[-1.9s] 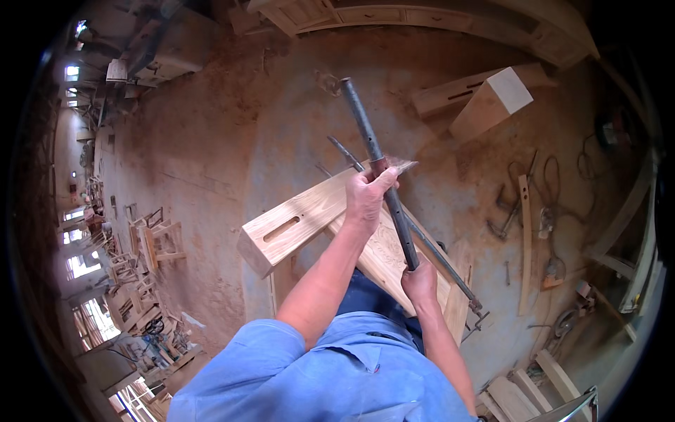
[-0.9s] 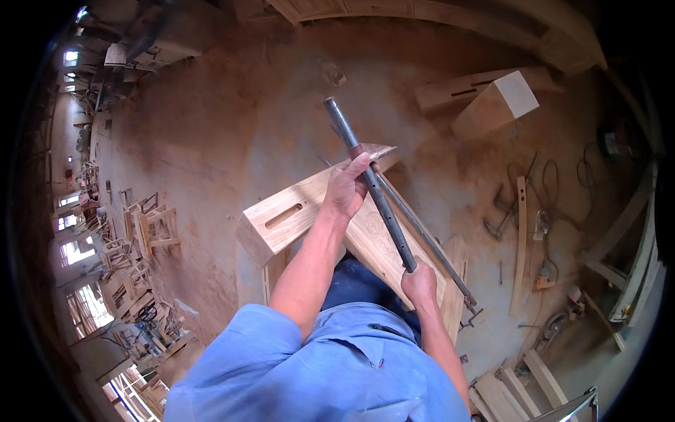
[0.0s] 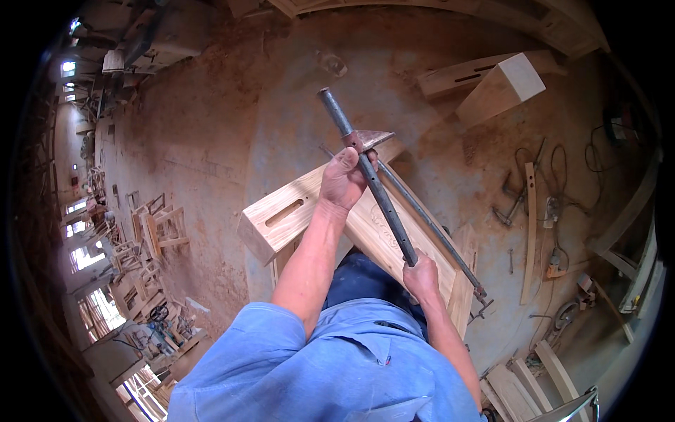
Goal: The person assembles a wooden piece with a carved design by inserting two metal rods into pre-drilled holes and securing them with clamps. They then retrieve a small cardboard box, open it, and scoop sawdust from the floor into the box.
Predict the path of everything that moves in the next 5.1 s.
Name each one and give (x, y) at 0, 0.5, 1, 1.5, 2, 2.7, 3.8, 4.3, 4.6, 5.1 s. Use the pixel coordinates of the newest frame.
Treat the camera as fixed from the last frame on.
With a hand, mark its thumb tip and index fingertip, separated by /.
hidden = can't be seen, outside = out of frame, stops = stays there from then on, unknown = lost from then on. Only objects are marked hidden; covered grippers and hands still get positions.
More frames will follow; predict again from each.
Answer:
metal pipe clamp with crank: (389, 211) (390, 210) (401, 222) (403, 219) (407, 212) (404, 223) (405, 221) (406, 214) (407, 209) (409, 223)
left hand: (349, 149)/(361, 146) (354, 151)/(365, 145) (366, 158)/(380, 150) (372, 151)/(383, 147) (384, 147)/(399, 139) (385, 150)/(396, 142) (386, 150)/(399, 143) (386, 147)/(400, 140) (387, 144)/(399, 137) (401, 138)/(398, 151)
right hand: (410, 261)/(408, 260) (409, 262)/(409, 258) (390, 175)/(385, 164) (406, 207)/(399, 201) (411, 151)/(414, 135) (390, 149)/(390, 142) (396, 148)/(395, 140) (393, 156)/(394, 145) (400, 141)/(400, 139) (412, 274)/(415, 280)

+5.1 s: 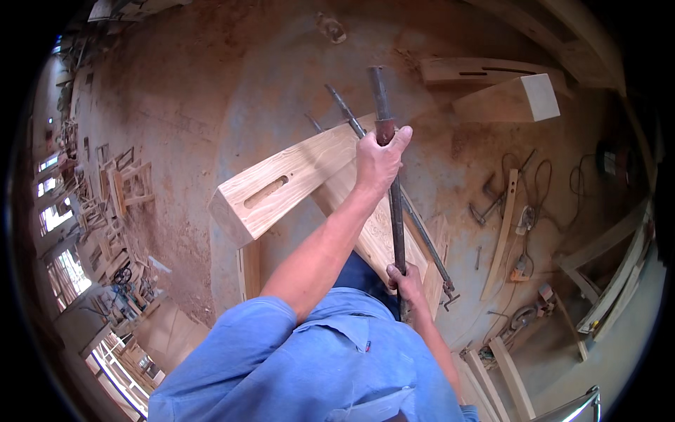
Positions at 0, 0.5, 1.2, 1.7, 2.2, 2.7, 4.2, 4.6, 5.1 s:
metal pipe clamp with crank: (397, 216) (396, 216) (441, 212) (454, 235) (391, 270) (358, 243) (423, 254) (427, 269) (429, 272)
carved wooden panel with posts: (378, 230) (378, 230) (398, 236) (424, 219) (418, 214) (429, 206) stops
left hand: (409, 130)/(400, 141) (375, 116)/(377, 124) (268, 140)/(253, 114) (383, 57)/(350, 50) (376, 48)/(335, 23) (370, 258)/(369, 262) (415, 226)/(421, 227) (409, 217)/(412, 223) (409, 217)/(415, 224)
right hand: (389, 266)/(391, 271) (400, 264)/(411, 269) (436, 286)/(436, 291) (434, 313)/(436, 323) (401, 332)/(402, 334) (379, 295)/(385, 295) (458, 340)/(473, 337) (458, 325)/(462, 321) (456, 333)/(470, 327)

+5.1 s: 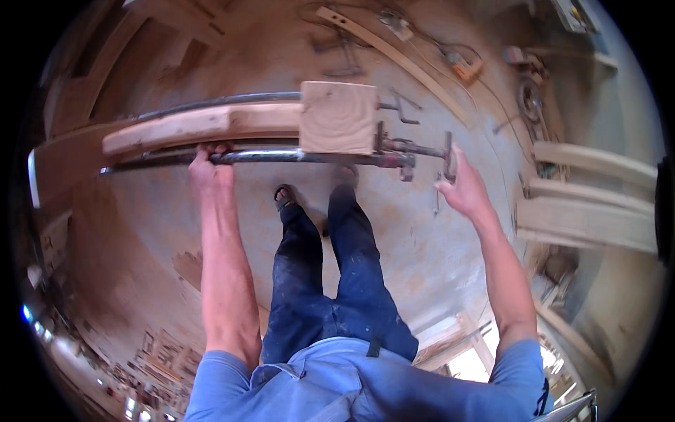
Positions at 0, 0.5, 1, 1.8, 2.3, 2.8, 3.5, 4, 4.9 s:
metal pipe clamp with crank: (269, 156) (268, 149) (266, 123) (222, 115) (215, 125) (259, 129) (278, 142) (278, 136) (274, 128)
left hand: (197, 146)/(203, 143) (202, 139)/(208, 137) (199, 140)/(208, 137) (212, 121)/(215, 121) (205, 124)/(210, 123) (194, 128)/(199, 125) (188, 133)/(193, 125) (188, 133)/(192, 127) (197, 125)/(202, 122)
right hand: (442, 178)/(450, 149) (479, 162)/(469, 144) (454, 149)/(458, 133) (452, 129)/(464, 107) (424, 145)/(434, 128) (447, 149)/(458, 137) (447, 143)/(454, 127) (427, 149)/(435, 136) (449, 127)/(448, 120)

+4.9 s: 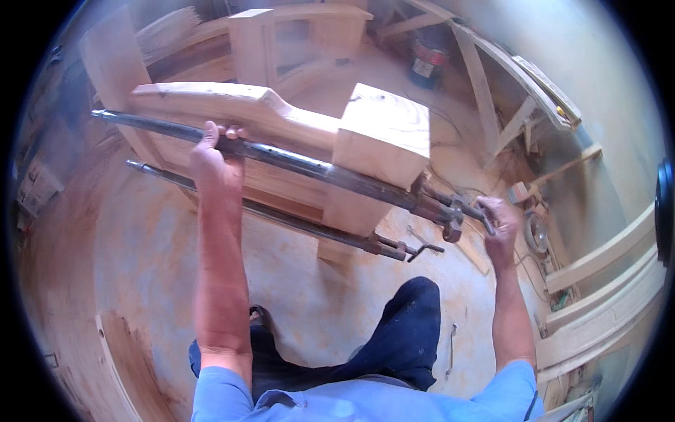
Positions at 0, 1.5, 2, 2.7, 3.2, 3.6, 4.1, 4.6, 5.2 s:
metal pipe clamp with crank: (285, 160) (234, 138) (280, 147) (283, 156) (271, 144) (253, 134) (247, 136) (263, 135) (281, 147)
left hand: (209, 124)/(215, 124) (212, 120)/(216, 123) (212, 119)/(213, 120) (200, 118)/(205, 121) (219, 119)/(229, 117) (218, 119)/(223, 122) (217, 120)/(223, 122) (219, 121)/(225, 121) (212, 124)/(219, 122)
right hand: (481, 210)/(479, 201) (477, 221)/(487, 222) (500, 181)/(495, 176) (476, 236)/(485, 219) (490, 187)/(487, 184) (479, 186)/(467, 191) (463, 204)/(465, 196) (479, 204)/(474, 202) (483, 228)/(484, 184)

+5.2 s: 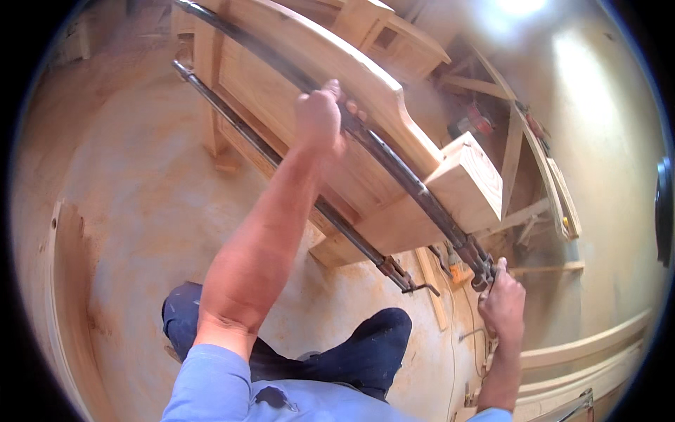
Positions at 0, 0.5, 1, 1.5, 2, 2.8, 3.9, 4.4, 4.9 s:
metal pipe clamp with crank: (369, 142) (376, 149) (389, 178) (407, 200) (407, 200) (449, 262) (355, 169) (372, 147) (558, 120)
carved wooden panel with posts: (337, 95) (337, 95) (337, 95) (337, 95) (337, 95) (337, 95) (292, 147) (291, 139) (277, 130)
steel ring wrench: (400, 383) (400, 383) (400, 383) (381, 380) (422, 325) (427, 355) (491, 258) (443, 328) (503, 320)
left hand: (333, 82)/(341, 84) (338, 79)/(343, 84) (303, 77)/(301, 69) (380, 110)/(370, 93) (495, 182)/(472, 134) (484, 184)/(481, 148) (489, 202)/(480, 187) (485, 200)/(478, 184) (482, 194)/(472, 182)
right hand: (491, 293)/(506, 260) (503, 290)/(493, 268) (481, 314)/(482, 298) (378, 388)/(381, 390) (411, 334)/(408, 335) (426, 369)/(422, 371) (492, 207)/(487, 210) (472, 290)/(471, 298) (566, 311)/(562, 308)

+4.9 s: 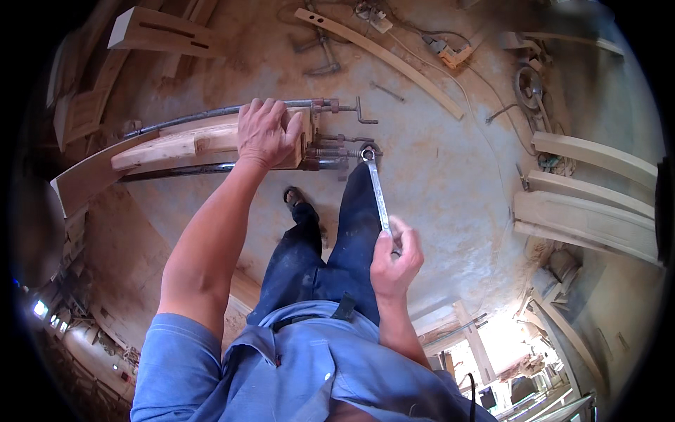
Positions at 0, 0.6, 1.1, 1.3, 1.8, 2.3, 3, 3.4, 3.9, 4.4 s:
metal pipe clamp with crank: (221, 168) (209, 162) (210, 149) (216, 149) (222, 151) (212, 147) (153, 158) (167, 159) (138, 172) (151, 177)
steel ring wrench: (378, 195) (380, 157) (386, 127) (386, 119) (381, 117) (385, 120) (334, 64) hidden hidden hidden
left hand: (298, 117)/(284, 115) (301, 118)/(288, 114) (301, 121)/(287, 120) (301, 123)/(288, 118) (299, 127)/(287, 114) (302, 131)/(287, 123) (282, 139)/(277, 129) (157, 152)/(154, 147) (177, 144)/(173, 137) (181, 140)/(179, 137)
right hand: (388, 226)/(402, 212) (417, 130)/(411, 125) (404, 76)/(396, 74) (401, 65)/(393, 63) (391, 56)/(387, 61) (383, 60)/(385, 64) (384, 27)/(378, 24) (307, 91)/(311, 88) (314, 96)/(318, 92) (330, 97)/(335, 95)

